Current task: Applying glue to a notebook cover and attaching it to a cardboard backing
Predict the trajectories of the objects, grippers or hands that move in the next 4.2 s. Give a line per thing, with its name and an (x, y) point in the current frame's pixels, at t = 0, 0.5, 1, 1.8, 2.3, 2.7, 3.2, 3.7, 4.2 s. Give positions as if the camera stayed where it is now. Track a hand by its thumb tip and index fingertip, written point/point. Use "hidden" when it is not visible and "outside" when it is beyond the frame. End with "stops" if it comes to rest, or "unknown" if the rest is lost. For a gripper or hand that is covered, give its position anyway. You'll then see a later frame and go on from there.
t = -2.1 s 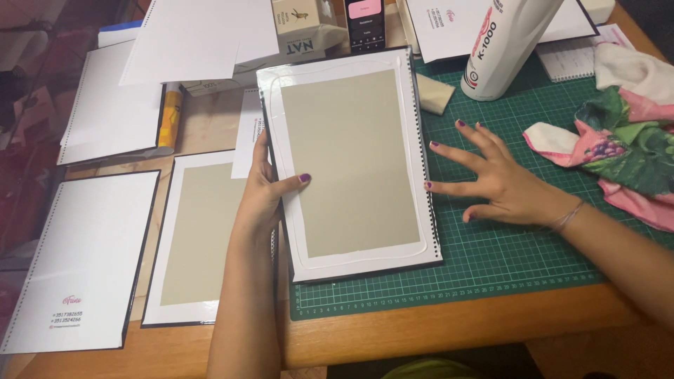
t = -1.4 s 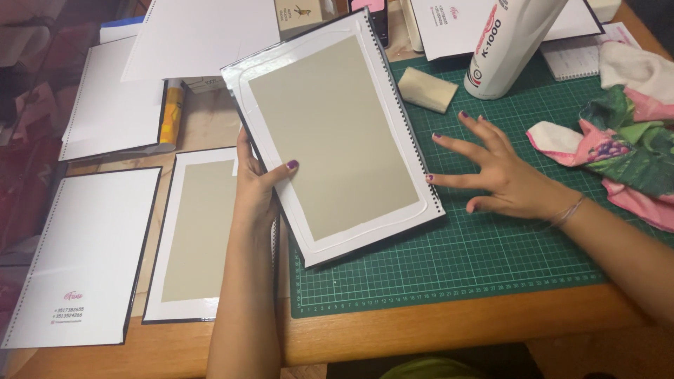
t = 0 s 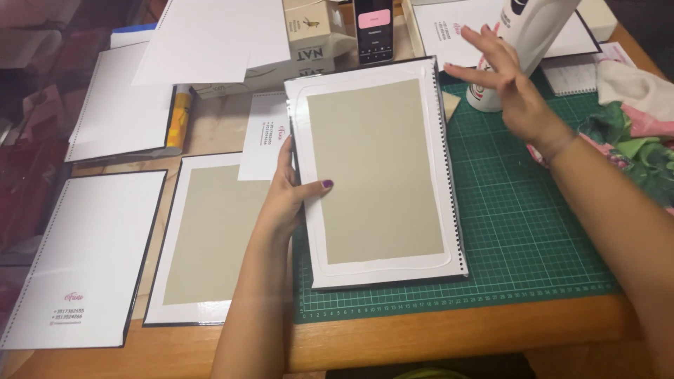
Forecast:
notebook cover with grey cardboard centre: (375, 172) (374, 171) (371, 172) (352, 156) (339, 146) (340, 145) (332, 138) (344, 148) (354, 154)
left hand: (328, 183)/(300, 132) (329, 183)/(301, 130) (326, 182)/(299, 130) (313, 174)/(279, 124) (303, 169)/(265, 125) (302, 170)/(264, 127) (294, 167)/(253, 126) (302, 173)/(268, 128) (310, 176)/(277, 125)
right hand: (509, 79)/(448, 70) (463, 79)/(425, 70) (449, 105)/(420, 80) (459, 208)/(423, 181) (467, 236)/(431, 204) (465, 243)/(429, 209) (470, 248)/(433, 212) (465, 233)/(428, 193) (460, 203)/(424, 160)

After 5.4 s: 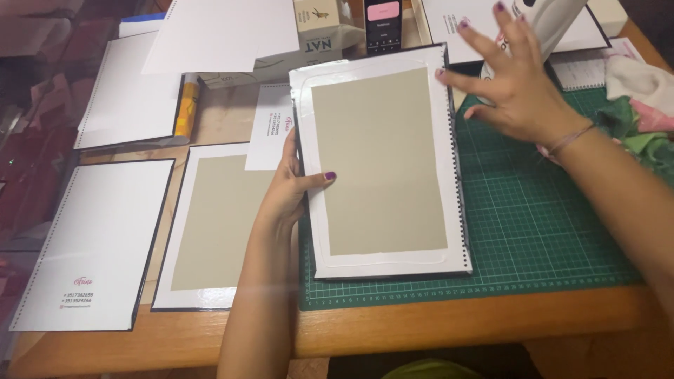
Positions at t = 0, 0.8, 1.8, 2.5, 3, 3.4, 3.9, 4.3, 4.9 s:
notebook cover with grey cardboard centre: (379, 161) (391, 161) (412, 161) (411, 159) (417, 158) (417, 158) (419, 163) (405, 155) (347, 111)
left hand: (332, 176)/(306, 121) (346, 176)/(314, 123) (375, 178)/(336, 129) (374, 177)/(336, 130) (380, 179)/(346, 130) (382, 179)/(343, 131) (383, 181)/(347, 130) (371, 175)/(334, 124) (319, 150)/(268, 125)
right hand: (469, 116)/(438, 77) (466, 92)/(447, 51) (411, 92)/(407, 50) (372, 112)/(373, 73) (344, 129)/(338, 82) (340, 136)/(331, 94) (358, 127)/(353, 77) (384, 183)/(364, 133) (496, 167)/(471, 132)

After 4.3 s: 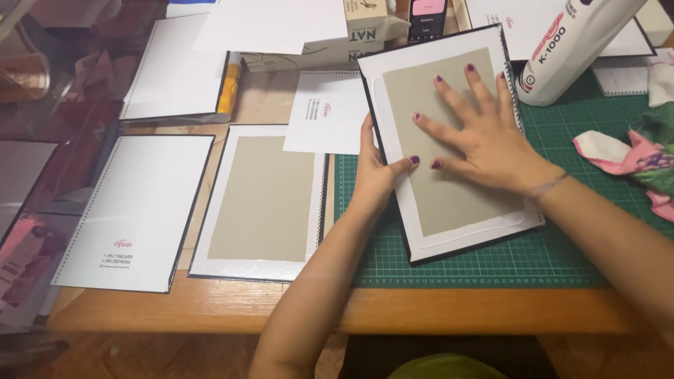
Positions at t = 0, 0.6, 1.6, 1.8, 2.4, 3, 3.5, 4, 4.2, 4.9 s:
notebook cover with grey cardboard centre: (451, 142) (396, 96) (379, 90) (380, 88) (380, 90) (380, 90) (392, 99) (453, 115) (468, 114) (491, 154)
left hand: (416, 159)/(380, 109) (366, 131)/(316, 106) (354, 131)/(305, 116) (353, 131)/(303, 116) (355, 130)/(306, 112) (353, 131)/(304, 116) (368, 134)/(325, 108) (412, 125)/(387, 65) (419, 106)/(433, 24) (368, 117)/(368, 98)
right hand: (431, 166)/(413, 117) (547, 155)/(519, 123) (476, 205)/(446, 164) (466, 219)/(436, 179) (466, 200)/(445, 154) (439, 254)/(414, 201) (446, 197)/(423, 146) (483, 105)/(489, 30) (544, 103)/outside (581, 159)/(636, 89)

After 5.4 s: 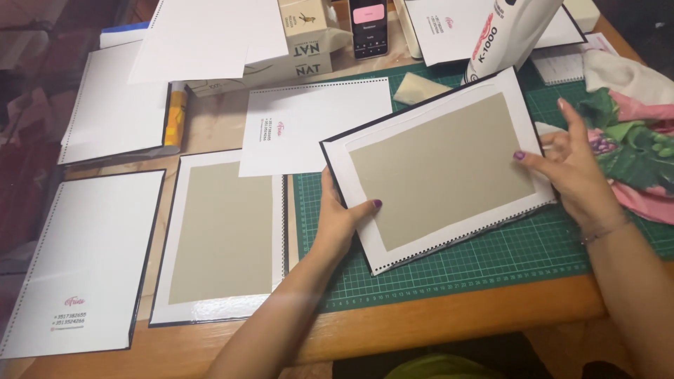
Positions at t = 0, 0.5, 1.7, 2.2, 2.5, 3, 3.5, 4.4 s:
notebook cover with grey cardboard centre: (437, 171) (436, 172) (439, 175) (437, 172) (438, 172) (433, 162) (438, 160) (417, 146)
left hand: (378, 202)/(347, 164) (380, 203)/(349, 163) (384, 204)/(352, 163) (382, 204)/(350, 163) (382, 203)/(351, 162) (379, 201)/(344, 161) (376, 198)/(347, 158) (360, 190)/(322, 155)
right hand: (521, 157)/(561, 100) (483, 134)/(490, 88) (467, 137)/(466, 91) (449, 154)/(441, 113) (437, 157)/(430, 111) (394, 172)/(383, 123) (361, 199)/(345, 146) (371, 230)/(354, 173)

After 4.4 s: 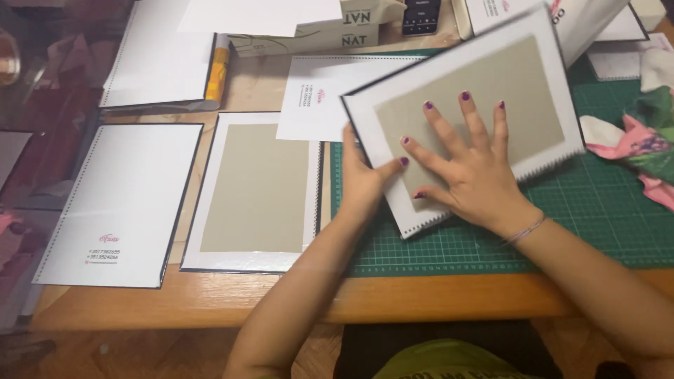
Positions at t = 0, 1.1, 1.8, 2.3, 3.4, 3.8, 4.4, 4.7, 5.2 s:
notebook cover with grey cardboard centre: (467, 121) (455, 64) (480, 198) stops
pink, green and white cloth: (642, 139) (642, 139) (642, 139) (642, 139) outside outside outside outside outside
left hand: (404, 159)/(367, 121) (292, 131)/(288, 103) (349, 130)/(345, 114) (373, 131)/(369, 117) (572, 91)/(638, 94) (615, 69)/(637, 78) (595, 67)/(602, 74) (576, 70)/(590, 81) (510, 86)/(508, 61)
right hand: (414, 197)/(402, 140) (517, 41)/(542, 3) (468, 161)/(427, 119) (468, 168)/(444, 118) (625, 125)/(637, 114) (654, 106)/(657, 103) (638, 124)/outside (612, 137)/(619, 95) (633, 123)/(645, 84)

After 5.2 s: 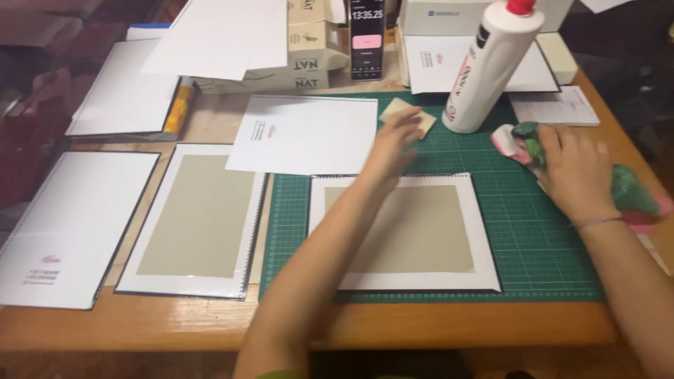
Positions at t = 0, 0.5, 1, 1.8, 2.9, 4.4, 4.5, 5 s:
white punched sheet with pink logo: (306, 134) (306, 134) (307, 135) (363, 113) (567, 129) (384, 194) (386, 190) (381, 189)
pink, green and white cloth: (600, 168) (527, 163) stops
left hand: (421, 131)/(421, 109) (300, 147)/(305, 133) (278, 170)/(275, 148) (234, 146)/(225, 123) (278, 188)/(291, 168) (293, 181)/(302, 173) (294, 179)/(302, 173) (297, 179)/(295, 166)
right hand: (539, 165)/(543, 133) (444, 157)/(439, 130) (378, 130)/(384, 113) (427, 136)/(433, 119) (546, 171)/(515, 162) (458, 204)/(455, 172) (458, 203)/(456, 171) (453, 202)/(450, 173)

